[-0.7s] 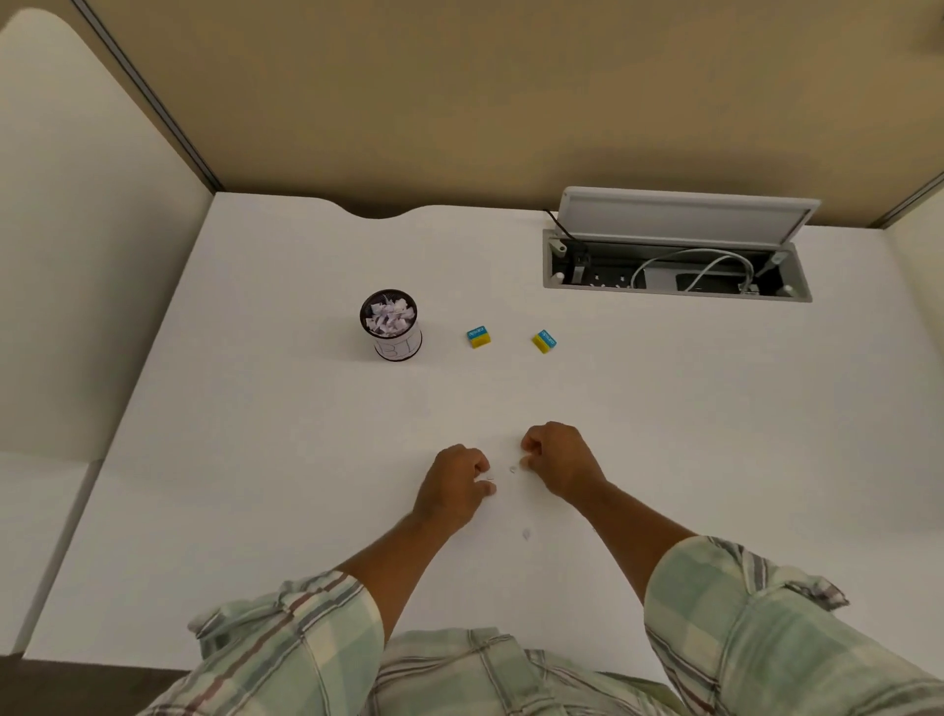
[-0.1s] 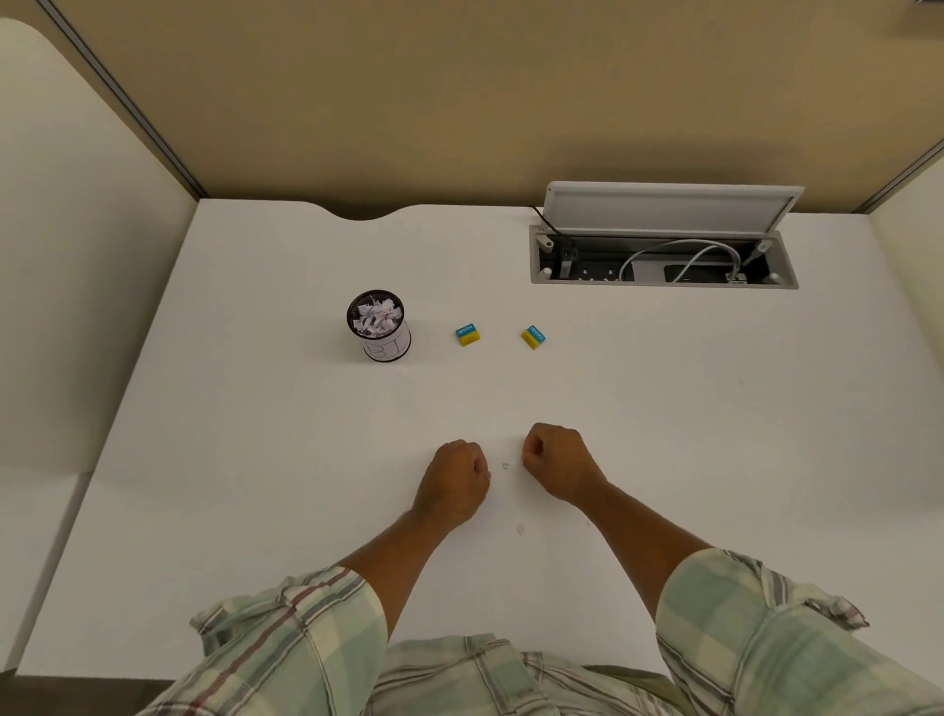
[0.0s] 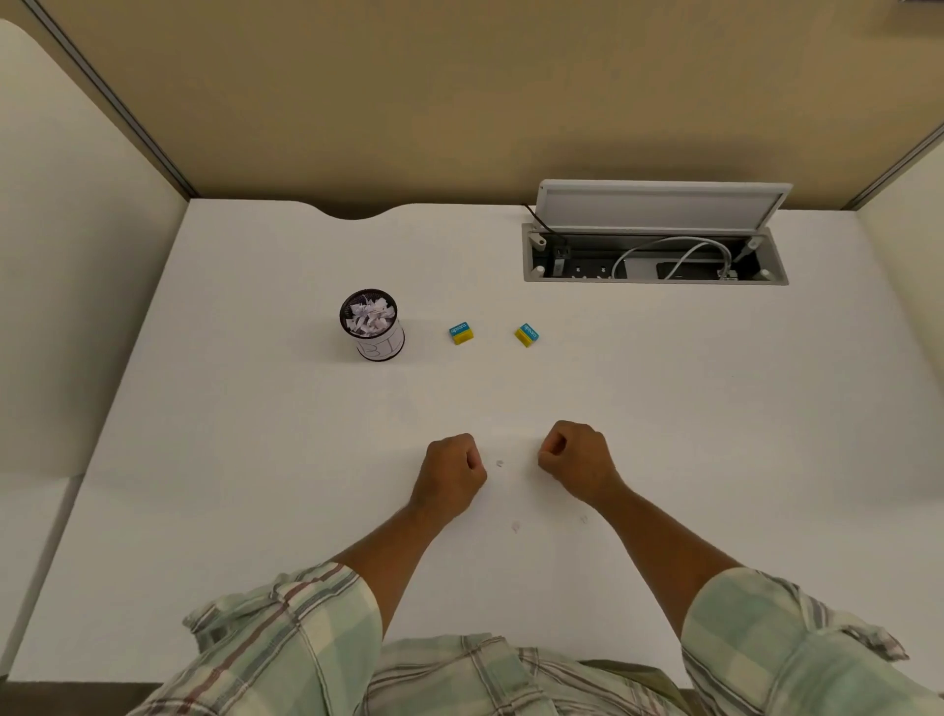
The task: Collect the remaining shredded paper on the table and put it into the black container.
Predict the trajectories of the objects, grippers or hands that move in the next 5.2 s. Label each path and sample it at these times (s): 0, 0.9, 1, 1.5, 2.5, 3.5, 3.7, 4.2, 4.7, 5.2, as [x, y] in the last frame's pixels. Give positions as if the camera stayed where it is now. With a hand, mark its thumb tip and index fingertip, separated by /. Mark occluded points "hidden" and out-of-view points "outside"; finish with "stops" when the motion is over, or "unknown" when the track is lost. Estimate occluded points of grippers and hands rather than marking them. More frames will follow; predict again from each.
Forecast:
small blue and yellow box: [460, 332] [460, 332] [460, 332] [460, 332] [460, 332] [460, 332] [460, 332] [463, 330] [469, 341] [460, 379]
small blue and yellow box: [527, 334] [527, 334] [527, 334] [527, 334] [527, 334] [527, 334] [526, 334] [526, 334] [523, 341] [505, 383]
left hand: [463, 467]/[467, 474] [488, 476]/[496, 483] [493, 494]/[498, 500] [505, 526]/[501, 541] [403, 373]/[409, 372] [364, 286]/[368, 292] [416, 285]/[420, 284] [455, 320]/[450, 314] [463, 345]/[459, 338] [455, 384]/[458, 387]
right hand: [552, 462]/[551, 461] [591, 521]/[585, 525] [593, 520]/[587, 528] [606, 524]/[596, 533] [444, 363]/[437, 366] [398, 286]/[396, 291] [456, 279]/[455, 285] [531, 316]/[534, 318] [523, 342]/[534, 335] [512, 382]/[511, 380]

